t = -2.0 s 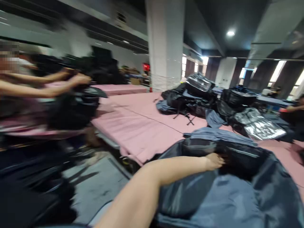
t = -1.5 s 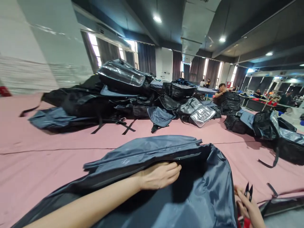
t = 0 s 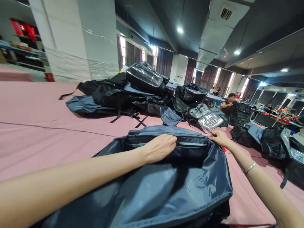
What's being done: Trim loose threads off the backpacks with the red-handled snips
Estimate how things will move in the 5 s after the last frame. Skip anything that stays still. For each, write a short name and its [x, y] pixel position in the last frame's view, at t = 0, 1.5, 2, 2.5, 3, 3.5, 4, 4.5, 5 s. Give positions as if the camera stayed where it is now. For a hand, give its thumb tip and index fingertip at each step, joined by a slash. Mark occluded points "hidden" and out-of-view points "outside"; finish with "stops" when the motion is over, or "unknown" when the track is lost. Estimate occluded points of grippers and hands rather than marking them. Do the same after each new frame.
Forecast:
black camouflage backpack with gray lining: [159, 181] [149, 181] [160, 179] [160, 182] [158, 185] [158, 183] [159, 183] [160, 181] [161, 181]
red-handled thread snips: [215, 136] [194, 132] [197, 132] [194, 138] [192, 140] [190, 142] [186, 144] [196, 143] [196, 143]
left hand: [171, 147]/[171, 149] [152, 138]/[153, 140] [173, 138]/[172, 141] [174, 140]/[173, 142] [173, 140]/[172, 143] [173, 144]/[172, 148] [172, 144]/[172, 148] [179, 147]/[180, 147] [182, 146]/[181, 149]
right hand: [209, 138]/[211, 141] [187, 139]/[192, 140] [190, 135]/[192, 132] [189, 140]/[194, 138] [188, 142]/[194, 141] [186, 145]/[188, 143] [184, 148]/[191, 144] [196, 145]/[202, 144] [195, 146]/[201, 143]

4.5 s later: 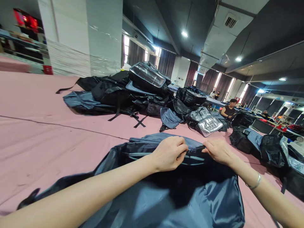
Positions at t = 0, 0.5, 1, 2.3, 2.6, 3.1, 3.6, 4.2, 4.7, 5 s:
black camouflage backpack with gray lining: [164, 187] [165, 187] [164, 189] [160, 191] [160, 192] [160, 192] [157, 195] outside outside [169, 170]
red-handled thread snips: [201, 148] [201, 148] [200, 149] [209, 147] [208, 147] [207, 147] [203, 146] outside outside [220, 213]
left hand: [185, 151]/[186, 151] [188, 150]/[187, 154] [189, 150]/[188, 152] [181, 145]/[174, 146] [180, 146]/[174, 146] [180, 147]/[173, 145] [177, 150]/[176, 148] [174, 165]/[172, 162] [179, 135]/[174, 131] [185, 168]/[184, 167]
right hand: [202, 150]/[206, 149] [200, 151]/[206, 148] [199, 153]/[206, 149] [193, 150]/[195, 150] [189, 151]/[193, 152] [189, 150]/[192, 151] [201, 153]/[199, 150] outside unknown

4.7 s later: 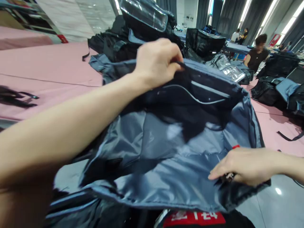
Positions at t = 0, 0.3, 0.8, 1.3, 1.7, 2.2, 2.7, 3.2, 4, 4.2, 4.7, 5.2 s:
black camouflage backpack with gray lining: [176, 136] [178, 101] [187, 124] [189, 125] stops
red-handled thread snips: [225, 151] [226, 136] [213, 156] [215, 150] [212, 157] [206, 155] [206, 155] [206, 155] [205, 156] [205, 155] [208, 155] [208, 155]
left hand: [182, 64]/[177, 61] [190, 93]/[190, 94] [188, 148]/[192, 148] [197, 151]/[195, 152] [202, 150]/[198, 150] [201, 151]/[199, 150] [203, 152]/[199, 151] [202, 152]/[199, 151] [202, 152]/[198, 151] [202, 152]/[199, 151] [201, 152]/[198, 150] [198, 149]/[197, 152]

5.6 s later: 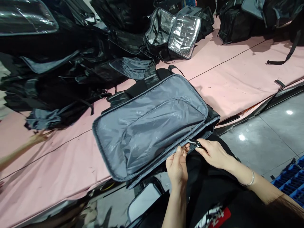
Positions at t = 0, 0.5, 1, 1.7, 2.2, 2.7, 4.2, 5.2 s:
red-handled thread snips: [196, 144] [193, 146] [194, 146] [192, 147] [191, 148] [193, 143] [199, 152] hidden
left hand: [181, 147]/[184, 147] [181, 148]/[183, 147] [182, 148]/[183, 146] [182, 148]/[184, 147] [181, 148]/[183, 147] [177, 156]/[179, 152] [187, 150]/[189, 152] [180, 162]/[183, 161]
right hand: [197, 147]/[196, 146] [194, 150]/[194, 149] [195, 151]/[194, 150] [193, 151]/[191, 148] [191, 152]/[190, 151] [184, 144]/[195, 148] [196, 142]/[197, 155] unknown

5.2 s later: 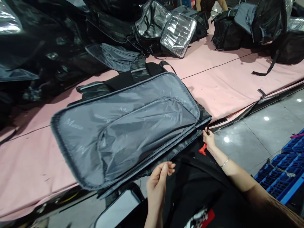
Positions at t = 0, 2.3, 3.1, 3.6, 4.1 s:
black camouflage backpack with gray lining: hidden [112, 154] [159, 142] [150, 146] [153, 141]
red-handled thread snips: hidden hidden [219, 121] [227, 117] [164, 161]
left hand: [166, 166]/[169, 164] [97, 183]/[104, 167] [109, 184]/[120, 179] [119, 181]/[129, 173] [142, 175]/[145, 170]

